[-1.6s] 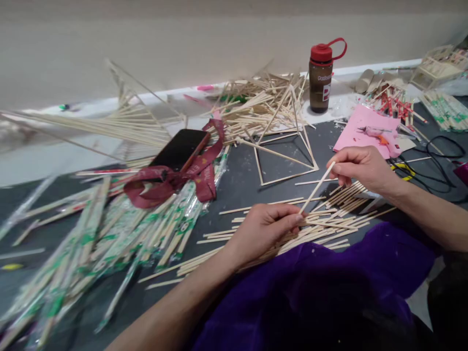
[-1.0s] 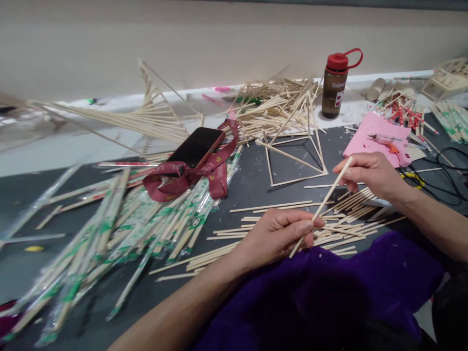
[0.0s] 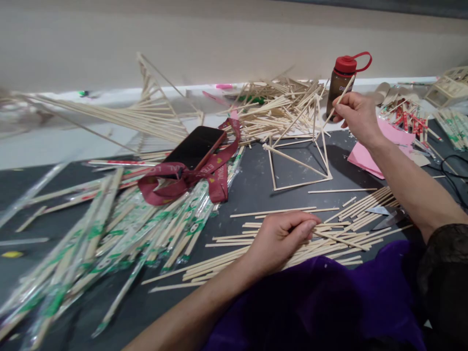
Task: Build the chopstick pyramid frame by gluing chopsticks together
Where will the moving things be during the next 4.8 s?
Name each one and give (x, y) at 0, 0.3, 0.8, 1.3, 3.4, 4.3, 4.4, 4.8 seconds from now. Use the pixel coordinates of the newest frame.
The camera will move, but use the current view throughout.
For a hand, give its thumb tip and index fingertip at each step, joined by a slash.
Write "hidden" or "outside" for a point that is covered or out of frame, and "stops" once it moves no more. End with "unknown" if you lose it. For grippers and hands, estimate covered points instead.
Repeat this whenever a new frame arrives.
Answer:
wooden chopstick: (336, 104) (328, 107) (325, 104) (322, 105) hidden (341, 256) stops
wooden chopstick: (273, 212) (273, 212) (273, 212) (273, 212) (273, 212) (274, 209) (269, 205) (256, 219)
left hand: (314, 224)/(319, 228) (312, 223)/(320, 228) (311, 224)/(318, 232) (312, 225)/(321, 232) (276, 318)/(287, 309) (298, 325)/(300, 302) (279, 317)/(286, 301) (266, 222)/(274, 216)
right hand: (333, 105)/(334, 110) (326, 110)/(326, 115) (325, 111)/(322, 113) (323, 110)/(318, 114) (334, 234)/(325, 229) (300, 203)/(301, 208) (295, 212)/(297, 214) (284, 251)/(290, 242)

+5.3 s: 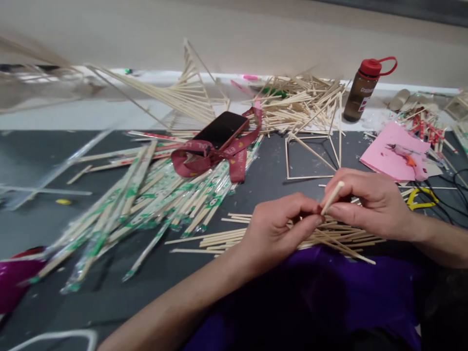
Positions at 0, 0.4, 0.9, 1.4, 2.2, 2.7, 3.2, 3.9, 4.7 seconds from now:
wooden chopstick: (329, 202) (423, 75) (353, 103) (347, 102) (340, 102) hidden hidden hidden hidden
left hand: (317, 217)/(320, 224) (318, 230)/(322, 235) (315, 229)/(318, 236) (312, 226)/(315, 235) (312, 226)/(315, 233) (214, 203)/(221, 201) (211, 270)/(221, 252) (258, 271)/(251, 244) (252, 277)/(251, 262)
right hand: (325, 213)/(329, 220) (423, 72)/(428, 73) (354, 98)/(357, 99) (348, 104)/(348, 103) (341, 103)/(340, 104) unknown

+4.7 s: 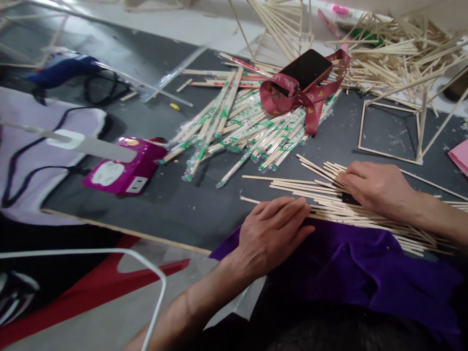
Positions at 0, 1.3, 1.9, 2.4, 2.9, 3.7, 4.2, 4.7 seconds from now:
wooden chopstick: hidden hidden hidden hidden (361, 170) (464, 191) outside (457, 85)
left hand: (311, 223)/(310, 210) (299, 216)/(306, 214) (327, 184)/(329, 180) (343, 180)/(341, 183) (355, 172)/(349, 174) (440, 211)/(420, 218) (401, 212)/(395, 221) (401, 224)/(395, 230)
right hand: (347, 184)/(343, 187) (349, 181)/(348, 185) (374, 189)/(374, 198) (391, 194)/(388, 205) (396, 211)/(398, 217) (451, 202)/(442, 203) outside (446, 97)/(446, 96)

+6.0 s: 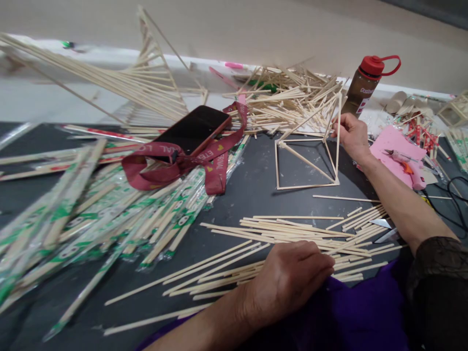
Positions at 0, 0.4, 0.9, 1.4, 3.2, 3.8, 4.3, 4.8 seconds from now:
wooden chopstick: (335, 125) (335, 123) (332, 122) (331, 122) (329, 222) (306, 240) (322, 226) (326, 220)
left hand: (331, 267)/(331, 273) (328, 266)/(330, 273) (326, 264)/(329, 270) (327, 263)/(334, 263) (208, 320)/(224, 297) (204, 283)/(217, 276) (254, 317)/(259, 304) (250, 273)/(257, 255)
right hand: (335, 125)/(333, 126) (332, 125)/(331, 128) (330, 126)/(328, 130) (327, 126)/(323, 130) (317, 240)/(314, 240) (293, 256)/(291, 260) (305, 245)/(307, 248) (308, 240)/(311, 239)

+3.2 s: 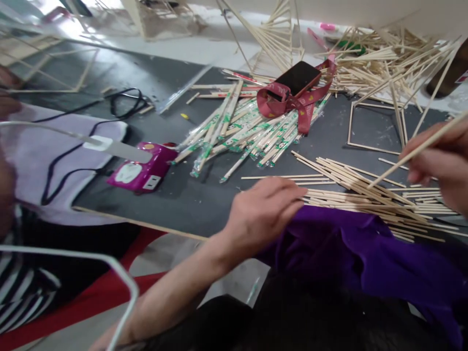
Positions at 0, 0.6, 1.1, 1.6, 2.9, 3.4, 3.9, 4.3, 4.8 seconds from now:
wooden chopstick: (418, 150) (386, 165) (404, 158) (408, 157) (380, 176) (380, 185) (377, 193) (379, 190) (386, 170)
wooden chopstick: hidden hidden hidden hidden hidden hidden (286, 170) (287, 171) (308, 166)
left hand: (299, 198)/(304, 194) (285, 187)/(289, 190) (318, 217)/(320, 214) (316, 192)/(319, 186) (291, 190)/(293, 190) (302, 236)/(307, 232) (269, 194)/(275, 192) (255, 180)/(257, 180) (308, 192)/(307, 191)
right hand: (398, 166)/(396, 165) (368, 178)/(367, 178) (380, 173)/(382, 174) (384, 170)/(385, 172) (371, 186)/(370, 191) (372, 194)/(374, 202) (373, 200)/(372, 208) (374, 197)/(373, 203) (370, 183)/(373, 186)

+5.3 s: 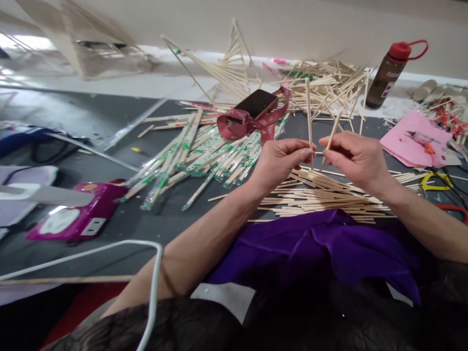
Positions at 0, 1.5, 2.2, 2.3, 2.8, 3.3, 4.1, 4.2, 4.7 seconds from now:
wooden chopstick: (332, 135) (303, 132) (304, 138) (303, 137) (307, 139) (320, 128) (319, 135) stops
wooden chopstick: (309, 121) (295, 120) (303, 137) (303, 135) (306, 137) (318, 128) (318, 135) (319, 135) (316, 133)
left hand: (313, 152)/(316, 152) (292, 144)/(297, 144) (304, 196)/(307, 198) (304, 189)/(307, 189) (294, 207)/(300, 205) (302, 186)/(307, 185) (292, 203)/(305, 194) (292, 205)/(305, 198) (305, 198)/(308, 196)
right hand: (325, 152)/(322, 158) (303, 142)/(297, 147) (302, 148)/(299, 153) (303, 148)/(298, 151) (306, 150)/(303, 155) (317, 142)/(314, 148) (314, 148)/(311, 156) stops

